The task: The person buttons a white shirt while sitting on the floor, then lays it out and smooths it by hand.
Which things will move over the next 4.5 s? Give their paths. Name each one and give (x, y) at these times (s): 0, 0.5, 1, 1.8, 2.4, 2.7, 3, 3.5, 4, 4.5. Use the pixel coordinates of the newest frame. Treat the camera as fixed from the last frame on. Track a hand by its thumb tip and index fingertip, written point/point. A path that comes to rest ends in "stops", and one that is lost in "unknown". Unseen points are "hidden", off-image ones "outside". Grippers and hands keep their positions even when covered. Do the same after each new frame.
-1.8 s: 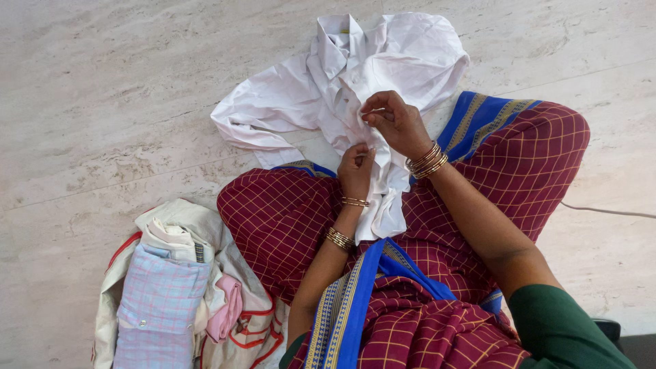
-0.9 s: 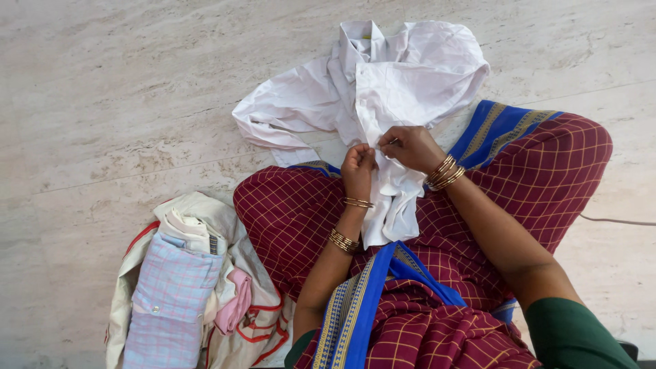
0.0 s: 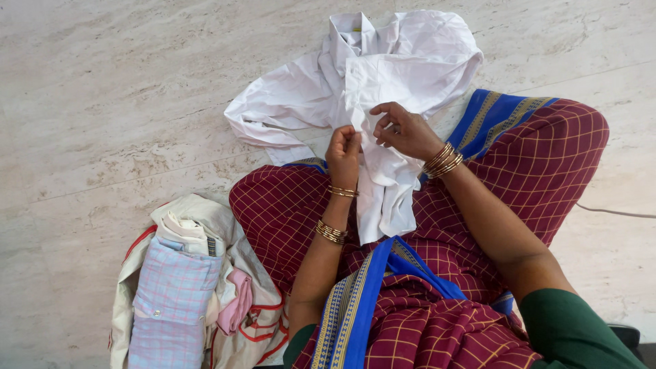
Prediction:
left hand: (359, 134)/(358, 132) (378, 148)/(366, 148) (366, 144)/(363, 139) (364, 142)/(362, 140) (366, 145)/(362, 143) (366, 147)/(362, 146) (369, 150)/(365, 147) (364, 147)/(365, 142) (363, 149)/(364, 147) (356, 145)/(360, 143)
right hand: (377, 135)/(374, 113) (378, 134)/(382, 129) (376, 139)/(377, 133) (372, 146)/(375, 135) (372, 147)/(378, 142) (375, 152)/(375, 145) (376, 156)/(367, 140) (371, 150)/(374, 141) (370, 153)/(366, 142) (360, 140)/(365, 133)

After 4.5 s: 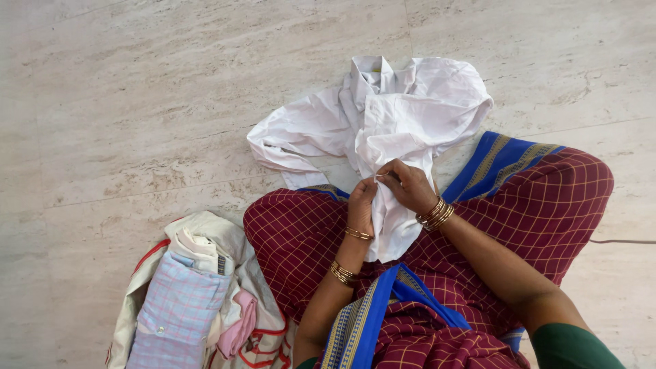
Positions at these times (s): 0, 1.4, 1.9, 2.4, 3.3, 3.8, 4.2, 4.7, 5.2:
white long-sleeved shirt: (384, 133) (372, 86) (417, 112) (371, 89) (373, 83) (369, 79) (379, 90) (369, 105) (369, 111)
left hand: (373, 182)/(377, 181) (244, 117)/(242, 119) (326, 113)/(325, 97) outside (350, 171)/(321, 155) (333, 170)/(328, 172) (370, 198)/(364, 194) (370, 215)/(364, 216) (379, 224)/(377, 223)
right hand: (379, 179)/(385, 173) outside outside outside (478, 171)/(501, 143) (490, 135)/(497, 134) (412, 211)/(414, 198) (419, 222)/(423, 211) (393, 218)/(394, 211)

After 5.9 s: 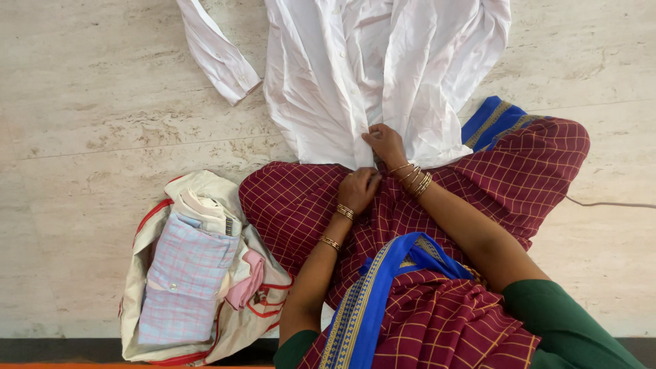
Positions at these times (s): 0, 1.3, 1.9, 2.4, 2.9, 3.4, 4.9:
white long-sleeved shirt: (367, 49) (368, 56) (363, 61) (367, 69) (368, 66) (371, 66) (364, 70)
left hand: (378, 177)/(373, 175) (355, 136)/(356, 138) (360, 142)/(360, 144) (372, 134)/(372, 137) (370, 132)/(367, 135) (370, 116)/(367, 121) (358, 195)/(360, 195)
right hand: (364, 135)/(369, 132) (362, 151)/(363, 149) (379, 150)/(391, 130) (388, 134)/(384, 130) (389, 168)/(387, 149) (403, 170)/(405, 159) (426, 165)/(435, 150)

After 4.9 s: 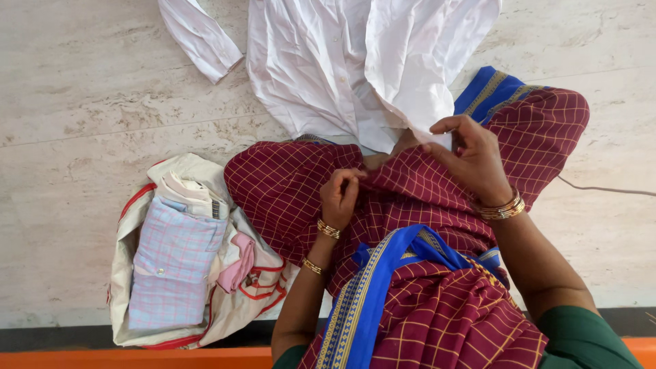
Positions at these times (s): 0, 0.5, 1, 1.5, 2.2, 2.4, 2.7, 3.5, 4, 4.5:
white long-sleeved shirt: (357, 41) (356, 38) (357, 26) (351, 53) (353, 60) (352, 64) (353, 67) (359, 72) (355, 66) (355, 65)
left hand: (353, 178)/(356, 178) (383, 187)/(388, 177) (368, 143)/(364, 135) (329, 166)/(308, 152) (298, 153)/(292, 152) (302, 163)/(297, 161) (328, 188)/(327, 184) (344, 144)/(342, 142) (344, 146)/(339, 145) (338, 146)/(337, 148)
right hand: (425, 146)/(435, 129) (358, 144)/(368, 134) (371, 136)/(371, 130) (352, 188)/(348, 171) (354, 195)/(356, 189) (359, 183)/(365, 178) (343, 195)/(344, 189) (347, 214)/(352, 205) (354, 150)/(351, 147) (363, 148)/(351, 145)

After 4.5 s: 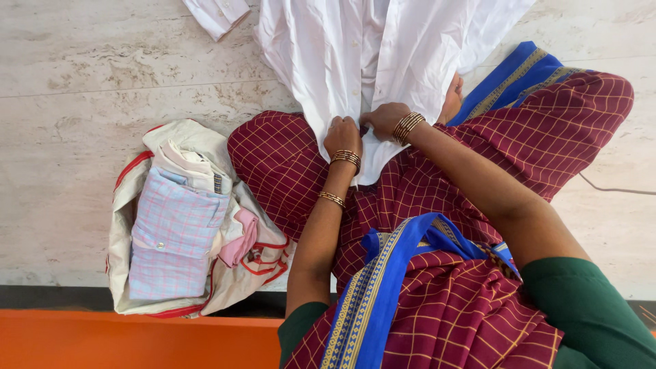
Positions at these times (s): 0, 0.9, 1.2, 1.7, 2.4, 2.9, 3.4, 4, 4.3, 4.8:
left hand: (350, 127)/(349, 128) (363, 126)/(362, 127) (362, 127)/(361, 125) (364, 125)/(364, 124) (373, 133)/(368, 122) (370, 130)/(362, 111) (375, 133)/(365, 116) (375, 132)/(370, 121) (376, 132)/(374, 129) (379, 132)/(372, 128)
right hand: (377, 131)/(364, 126) (369, 130)/(371, 123) (371, 137)/(369, 131) (370, 132)/(372, 127) (373, 128)/(374, 118) (373, 128)/(376, 122) (377, 129)/(378, 123) (379, 130)/(386, 121) (383, 138)/(389, 129) (386, 138)/(391, 132)

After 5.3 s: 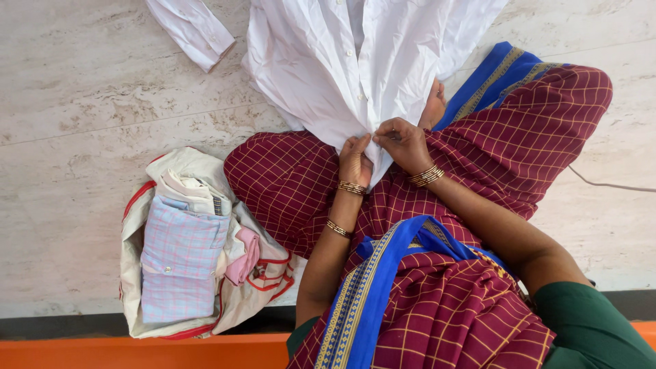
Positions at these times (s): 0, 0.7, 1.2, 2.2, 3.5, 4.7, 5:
white long-sleeved shirt: (359, 45) (359, 41) (358, 39) (359, 36) outside (348, 15) (345, 14)
left hand: (367, 136)/(358, 139) (372, 141)/(362, 140) (369, 142)/(365, 134) (364, 106)/(360, 103) (359, 106)/(361, 107) (359, 111)/(352, 106) (357, 111)/(351, 103)
right hand: (375, 139)/(379, 133) (381, 142)/(383, 135) (357, 118)/(373, 105) (368, 113)/(373, 109) (365, 108)/(367, 103) (361, 118)/(363, 114) (361, 117)/(363, 113)

